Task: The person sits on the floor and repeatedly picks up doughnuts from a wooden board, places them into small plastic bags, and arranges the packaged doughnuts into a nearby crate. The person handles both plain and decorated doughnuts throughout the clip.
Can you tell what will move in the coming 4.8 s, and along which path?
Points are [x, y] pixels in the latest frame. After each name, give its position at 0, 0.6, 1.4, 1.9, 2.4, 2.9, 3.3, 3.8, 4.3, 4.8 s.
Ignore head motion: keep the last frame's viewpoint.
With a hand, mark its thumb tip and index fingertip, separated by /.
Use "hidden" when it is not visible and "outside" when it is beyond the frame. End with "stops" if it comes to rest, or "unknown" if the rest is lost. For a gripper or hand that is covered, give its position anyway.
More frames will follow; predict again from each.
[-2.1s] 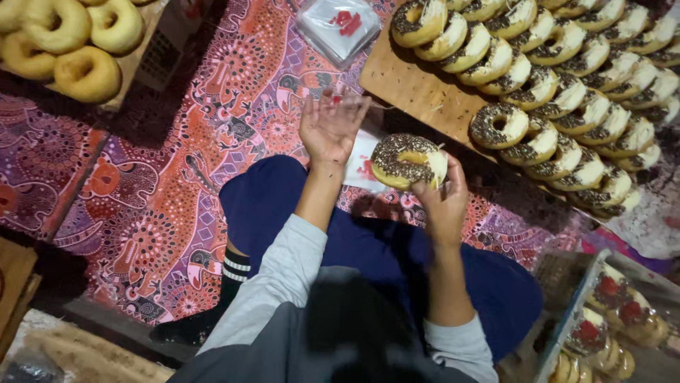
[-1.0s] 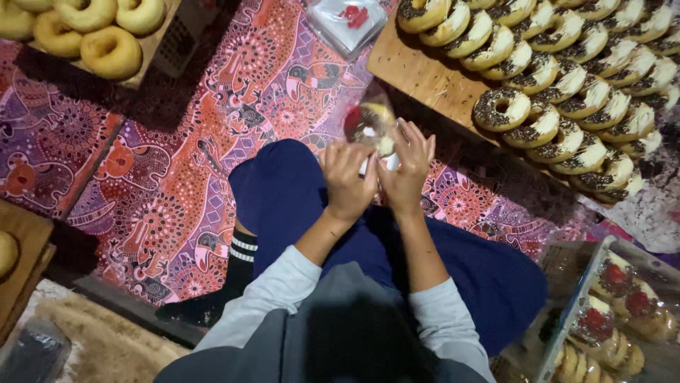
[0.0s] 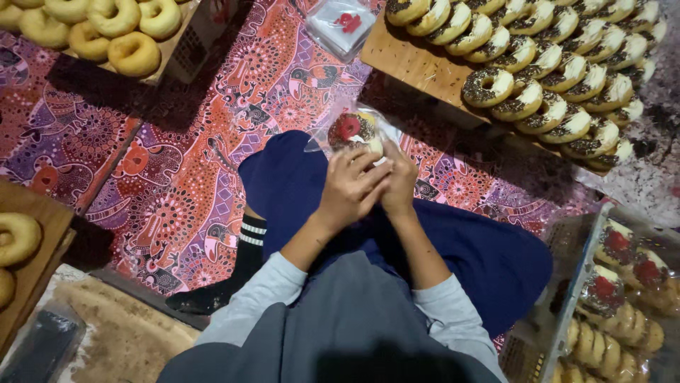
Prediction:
chocolate sprinkle and cream doughnut: [354, 133] [314, 209] [297, 202] [305, 211] [315, 211] [325, 195] [306, 200] [389, 166] [415, 179] [415, 179]
clear plastic bag with red logo: [350, 130] [314, 205] [297, 199] [305, 209] [315, 211] [325, 195] [306, 200] [389, 166] [415, 179] [415, 179]
clear plastic bag with red logo: hidden [370, 142] [370, 142] [370, 142] [370, 142] [370, 142] [370, 142] [370, 142] [373, 150] [390, 118]
left hand: [382, 188]/[383, 166] [293, 185]/[299, 182] [284, 181]/[291, 179] [294, 185]/[297, 179] [268, 182]/[276, 171] [302, 180]/[306, 180] [276, 189]/[278, 207] [369, 157]/[367, 154] [370, 142]/[372, 139] [373, 107]/[372, 88]
right hand: [376, 158]/[383, 134] [332, 185]/[335, 169] [314, 184]/[310, 176] [307, 177]/[296, 156] [325, 200]/[319, 184] [345, 164]/[335, 168] [329, 183]/[339, 196] [404, 158]/[407, 152] [415, 139]/[426, 132] [414, 127]/[425, 111]

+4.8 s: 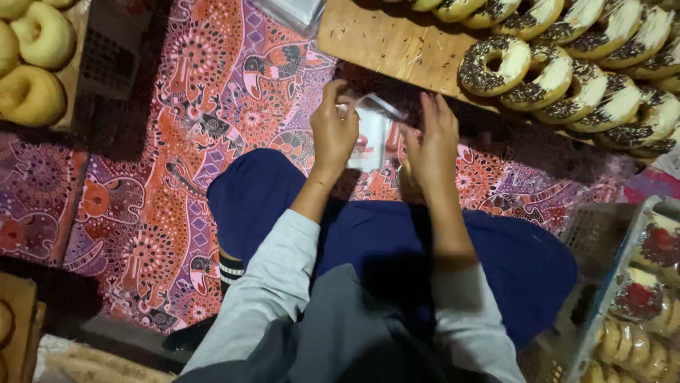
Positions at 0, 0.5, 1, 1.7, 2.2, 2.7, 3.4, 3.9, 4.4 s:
chocolate sprinkle and cream doughnut: [495, 66] [495, 66] [495, 66] [495, 66] [466, 133] [400, 116] [311, 206] [275, 266] [277, 265]
clear plastic bag with red logo: [374, 119] [391, 120] [416, 136] [383, 104] [362, 100] [397, 107] [314, 199] [282, 247] [284, 250]
left hand: [352, 105]/[345, 81] [400, 154]/[404, 148] [434, 198]/[440, 191] [375, 73]/[375, 68] [327, 80]/[356, 70] [393, 146]/[397, 120] [313, 218]/[314, 211] [263, 224]/[269, 217] [262, 241]/[265, 232]
right hand: [406, 130]/[418, 108] [412, 161]/[410, 147] [410, 151]/[425, 120] [477, 118]/[508, 78] [446, 162]/[487, 107] [398, 151]/[432, 110] [342, 202]/[336, 180] [292, 244]/[285, 235] [338, 186]/[333, 168]

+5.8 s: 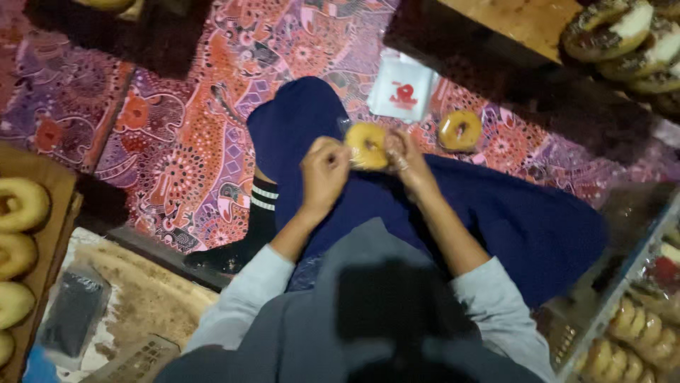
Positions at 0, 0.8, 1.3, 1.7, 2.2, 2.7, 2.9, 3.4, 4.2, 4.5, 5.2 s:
chocolate sprinkle and cream doughnut: [460, 131] [465, 133] [524, 154] [526, 168] [546, 188] outside outside outside stops
chocolate sprinkle and cream doughnut: [368, 146] [460, 125] [478, 145] hidden hidden hidden hidden hidden hidden hidden hidden
clear plastic bag with red logo: [460, 131] [465, 133] [524, 154] [526, 168] [546, 188] outside outside outside stops
clear plastic bag with red logo: [368, 146] [460, 125] [478, 145] hidden hidden hidden hidden hidden hidden hidden hidden
clear plastic bag with red logo: [403, 88] [403, 88] [403, 88] [403, 88] [403, 88] [403, 88] [403, 88] [403, 88] [433, 76] [449, 74] [510, 69]
left hand: [345, 147]/[343, 151] [455, 128]/[453, 115] [484, 157]/[482, 121] [500, 173]/[495, 134] [520, 194]/[525, 150] [543, 201]/[554, 173] [454, 131]/[456, 117] [387, 69]/[389, 62] [442, 79]/[438, 44] [425, 60]/[427, 36] [460, 87]/[474, 48]
right hand: [390, 142]/[394, 131] [499, 115]/[497, 119] [543, 163]/[520, 138] [515, 178]/[534, 153] [568, 189]/[573, 174] outside outside [608, 235]/[616, 228] [454, 75]/[455, 66] [468, 86]/[490, 60] [481, 81]/[525, 39]

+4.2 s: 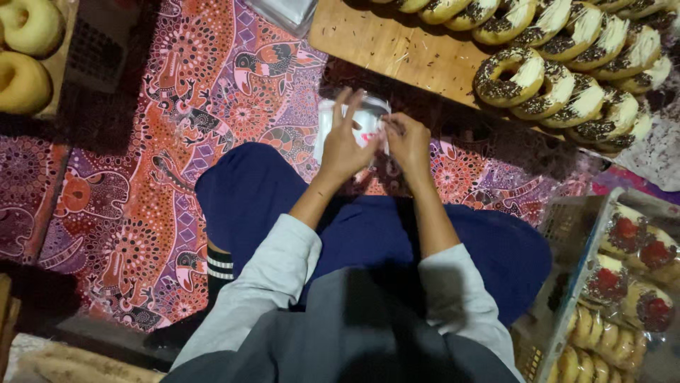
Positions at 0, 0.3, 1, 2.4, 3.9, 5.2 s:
chocolate sprinkle and cream doughnut: [509, 77] [509, 77] [509, 77] [415, 108] [257, 258] [281, 210]
clear plastic bag with red logo: [363, 131] [372, 136] [420, 131] [411, 104] [263, 249] [280, 204]
left hand: [374, 132]/[363, 101] [354, 117]/[351, 96] [384, 148]/[392, 107] [419, 135]/[421, 107] [252, 225]/[253, 216] [267, 249]/[256, 232]
right hand: [386, 123]/[386, 114] [392, 145]/[405, 121] [400, 141]/[431, 100] [406, 139]/[452, 101] [254, 237]/[234, 221] [306, 216]/[318, 180]

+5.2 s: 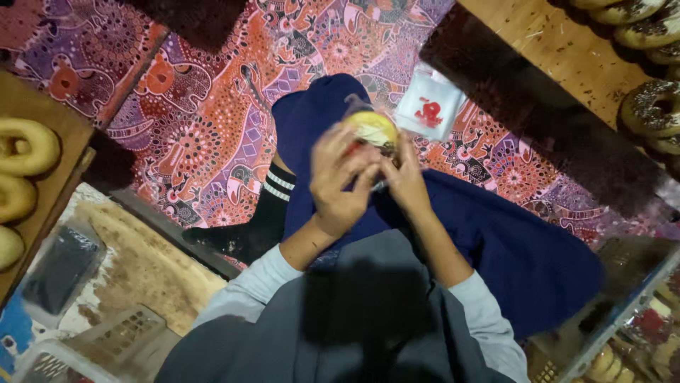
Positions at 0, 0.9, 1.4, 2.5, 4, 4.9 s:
chocolate sprinkle and cream doughnut: [370, 140] [360, 140] [365, 94] [483, 143] hidden [488, 147]
chocolate sprinkle and cream doughnut: [654, 109] [654, 109] [654, 109] [654, 109] [654, 109] [509, 52]
clear plastic bag with red logo: [368, 136] [360, 138] [365, 94] [483, 143] hidden [488, 147]
clear plastic bag with red logo: [429, 104] [429, 104] [429, 104] [429, 104] [480, 65] [412, 22]
left hand: [360, 164]/[354, 146] [328, 123]/[337, 105] [324, 89]/[328, 99] [420, 93]/[427, 71] [450, 74]/[435, 20] [405, 9]/outside
right hand: [374, 164]/[395, 133] [388, 111]/[381, 121] [402, 79]/[403, 96] [492, 135]/[511, 132] [466, 67]/[496, 25] [490, 31]/outside

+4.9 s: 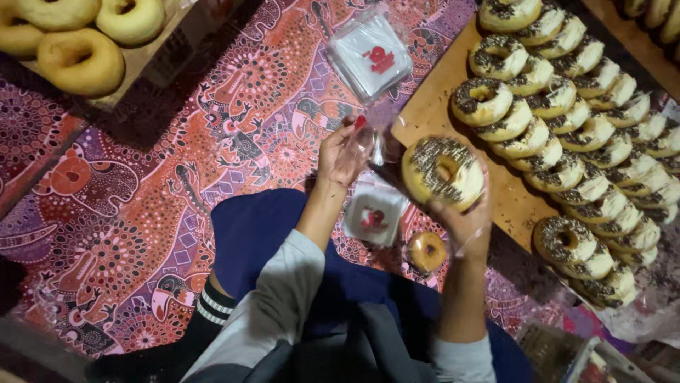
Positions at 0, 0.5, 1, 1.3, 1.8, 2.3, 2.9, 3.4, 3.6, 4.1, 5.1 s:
chocolate sprinkle and cream doughnut: [442, 173] [406, 190] [402, 213] [414, 199] [423, 211] [323, 295] [313, 307] [305, 292] [302, 293] [297, 269] [404, 254]
clear plastic bag with red logo: [359, 144] [365, 154] [396, 205] [414, 199] [430, 223] [324, 294] [313, 308] [305, 293] [302, 291] [298, 268] [404, 254]
left hand: [352, 130]/[350, 122] [337, 138]/[359, 124] [385, 175]/[392, 156] [411, 202]/[408, 172] [435, 301]/[445, 287] [309, 279]/[317, 273] [303, 285]/[305, 279] [275, 285]/[265, 255] [258, 266]/[287, 266] [274, 282]/[271, 298] [379, 204]/[380, 198]
right hand: [435, 199]/[471, 147] [392, 215]/[430, 180] [393, 249]/[434, 219] [405, 237]/[445, 205] [438, 242]/[454, 212] [353, 287]/[356, 274] [317, 289]/[308, 271] [326, 282]/[319, 260] [329, 271]/[313, 266] [329, 275]/[336, 285] [417, 198]/[443, 188]

